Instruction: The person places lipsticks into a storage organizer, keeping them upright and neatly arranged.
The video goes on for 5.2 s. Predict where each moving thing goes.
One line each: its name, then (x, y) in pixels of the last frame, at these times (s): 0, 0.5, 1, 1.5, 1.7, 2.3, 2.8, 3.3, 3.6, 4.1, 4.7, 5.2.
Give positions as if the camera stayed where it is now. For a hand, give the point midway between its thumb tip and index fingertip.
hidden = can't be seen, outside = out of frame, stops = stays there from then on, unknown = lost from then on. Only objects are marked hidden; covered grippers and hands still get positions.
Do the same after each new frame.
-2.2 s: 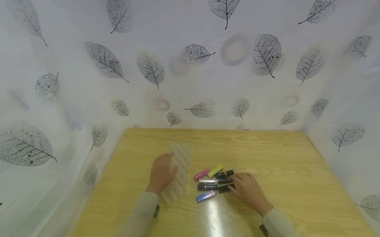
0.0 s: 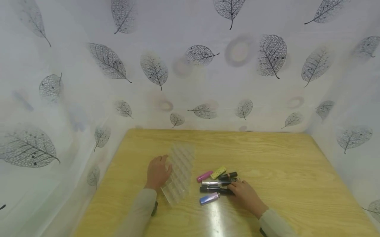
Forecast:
black lipstick tube: (227, 192) (227, 192) (229, 187) (229, 180) (229, 176) (228, 168) (225, 167) (223, 168) stops
left hand: (169, 161) (168, 161) (168, 161) (169, 161) (169, 160) (169, 161) (180, 154) (213, 163) (216, 167) (214, 167) (214, 177) (217, 177)
right hand: (229, 193) (228, 193) (230, 189) (230, 183) (230, 179) (227, 170) (225, 170) (223, 170) (222, 171) (222, 170) (226, 169) (225, 165)

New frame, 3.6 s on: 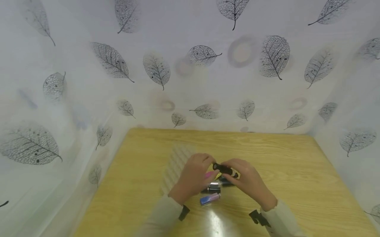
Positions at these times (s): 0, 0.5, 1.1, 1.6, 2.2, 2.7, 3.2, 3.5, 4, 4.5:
black lipstick tube: (223, 169) (221, 168) (221, 170) (221, 169) (220, 162) (222, 163) (223, 162) (219, 163) (209, 163) (196, 157)
left hand: (217, 168) (215, 168) (215, 177) (218, 177) (221, 172) (221, 174) (190, 163) (173, 157) (168, 159) (168, 162)
right hand: (223, 171) (224, 171) (228, 169) (226, 166) (221, 164) (222, 165) (224, 164) (220, 164) (209, 164) (196, 159)

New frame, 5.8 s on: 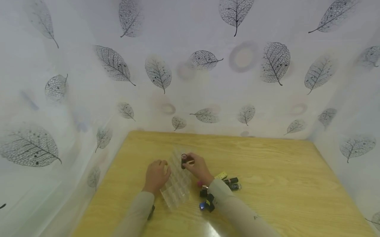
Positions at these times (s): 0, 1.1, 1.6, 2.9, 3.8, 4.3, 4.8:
right hand: (183, 162) (184, 164) (184, 163) (212, 180) (230, 188) (232, 189) (232, 193)

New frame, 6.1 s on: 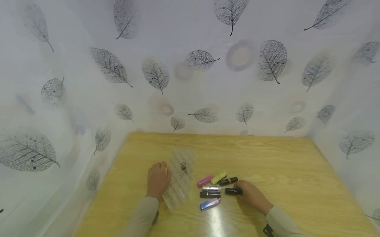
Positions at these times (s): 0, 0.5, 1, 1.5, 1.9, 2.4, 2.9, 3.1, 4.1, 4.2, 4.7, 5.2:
black lipstick tube: (233, 192) (234, 193) (236, 186) (234, 177) (232, 175) (231, 175) (229, 177) (228, 177) (226, 174) (226, 175) stops
left hand: (166, 168) (166, 168) (166, 168) (166, 168) (166, 168) (180, 166) (218, 183) (221, 186) (213, 182) (205, 177) (172, 164) (169, 167)
right hand: (236, 194) (237, 195) (237, 187) (235, 179) (233, 176) (232, 177) (230, 177) (229, 177) (225, 175) (225, 175) (227, 178) (226, 178)

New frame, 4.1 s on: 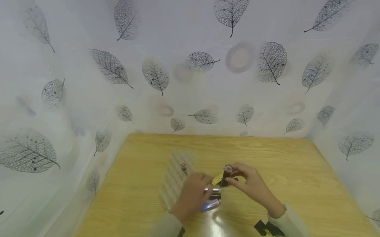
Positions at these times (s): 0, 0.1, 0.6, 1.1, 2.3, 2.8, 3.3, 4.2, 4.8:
black lipstick tube: (227, 175) (227, 176) (228, 178) (227, 178) (203, 163) (194, 162) (188, 166) (186, 167) (184, 169)
left hand: (213, 183) (205, 178) (172, 165) (169, 168) stops
right hand: (225, 176) (226, 176) (227, 179) (227, 179) (202, 163) (193, 162) (187, 165) (185, 167) (183, 169)

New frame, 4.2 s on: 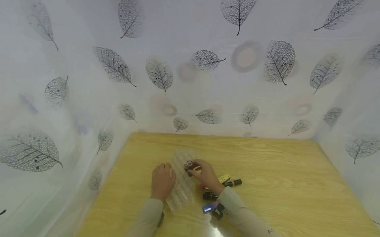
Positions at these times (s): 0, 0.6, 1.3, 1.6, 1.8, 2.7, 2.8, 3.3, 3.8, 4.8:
black lipstick tube: (189, 168) (187, 170) (185, 174) (185, 176) stops
right hand: (188, 168) (186, 169) (183, 173) (183, 175) (184, 175) (201, 173) (208, 174) (230, 175) (237, 180) (234, 185)

